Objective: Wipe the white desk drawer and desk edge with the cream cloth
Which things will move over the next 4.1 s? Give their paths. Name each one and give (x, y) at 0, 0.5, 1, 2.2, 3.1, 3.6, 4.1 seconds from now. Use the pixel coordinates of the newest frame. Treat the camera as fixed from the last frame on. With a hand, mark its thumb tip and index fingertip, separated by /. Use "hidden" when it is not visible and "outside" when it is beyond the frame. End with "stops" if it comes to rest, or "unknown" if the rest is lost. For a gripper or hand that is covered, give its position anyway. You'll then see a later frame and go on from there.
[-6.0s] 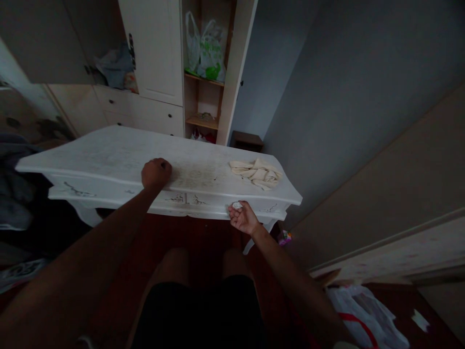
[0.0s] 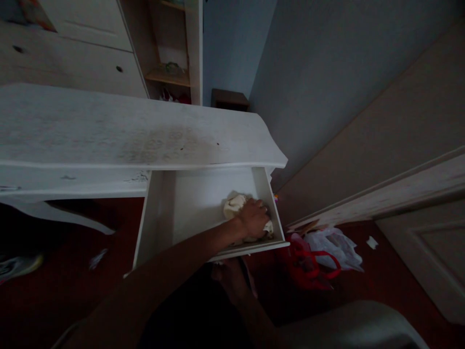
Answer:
cream cloth: (241, 211) (238, 212) (214, 206) (157, 215) (156, 253) (237, 243) (262, 212)
white desk drawer: hidden (208, 213) (212, 216) (221, 218) (221, 212) (214, 214) (206, 215)
left hand: (265, 232)/(262, 224) (264, 224)/(261, 215) (226, 196)/(231, 184) (143, 212)/(154, 183) (131, 280)/(172, 242) (252, 263)/(259, 239) (270, 214)/(282, 206)

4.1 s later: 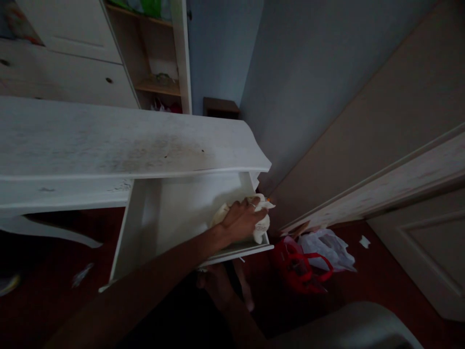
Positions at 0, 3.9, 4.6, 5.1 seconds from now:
cream cloth: (247, 217) (223, 230) (210, 228) (199, 225)
left hand: (254, 219)/(266, 210) (244, 241)/(240, 241) unknown

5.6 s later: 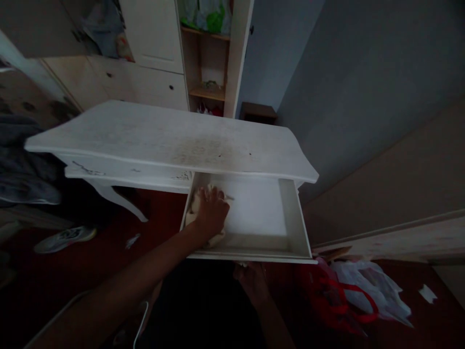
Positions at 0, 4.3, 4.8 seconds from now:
cream cloth: (206, 215) (229, 122) (230, 142)
left hand: (223, 219)/(225, 208) (208, 75)/(217, 79) (229, 126)/(231, 120)

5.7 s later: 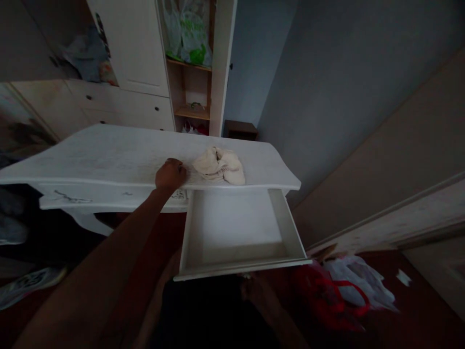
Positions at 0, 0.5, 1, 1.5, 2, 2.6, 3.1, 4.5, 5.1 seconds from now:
cream cloth: (219, 166) (219, 166) (219, 166) (219, 166) (219, 166) (219, 166) (219, 166) hidden (196, 207)
white desk drawer: (240, 230) (239, 231) (239, 226) (240, 222) (240, 207) (236, 198) stops

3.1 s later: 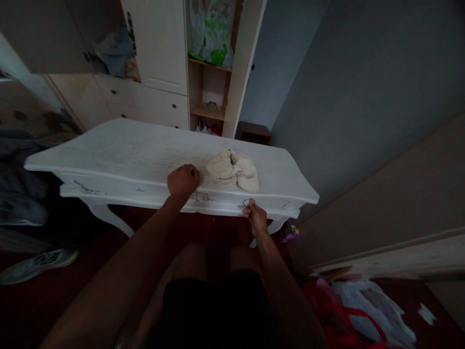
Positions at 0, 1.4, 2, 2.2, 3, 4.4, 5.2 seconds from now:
cream cloth: (233, 170) hidden (205, 210) (205, 208) (272, 211) (210, 219) (280, 161)

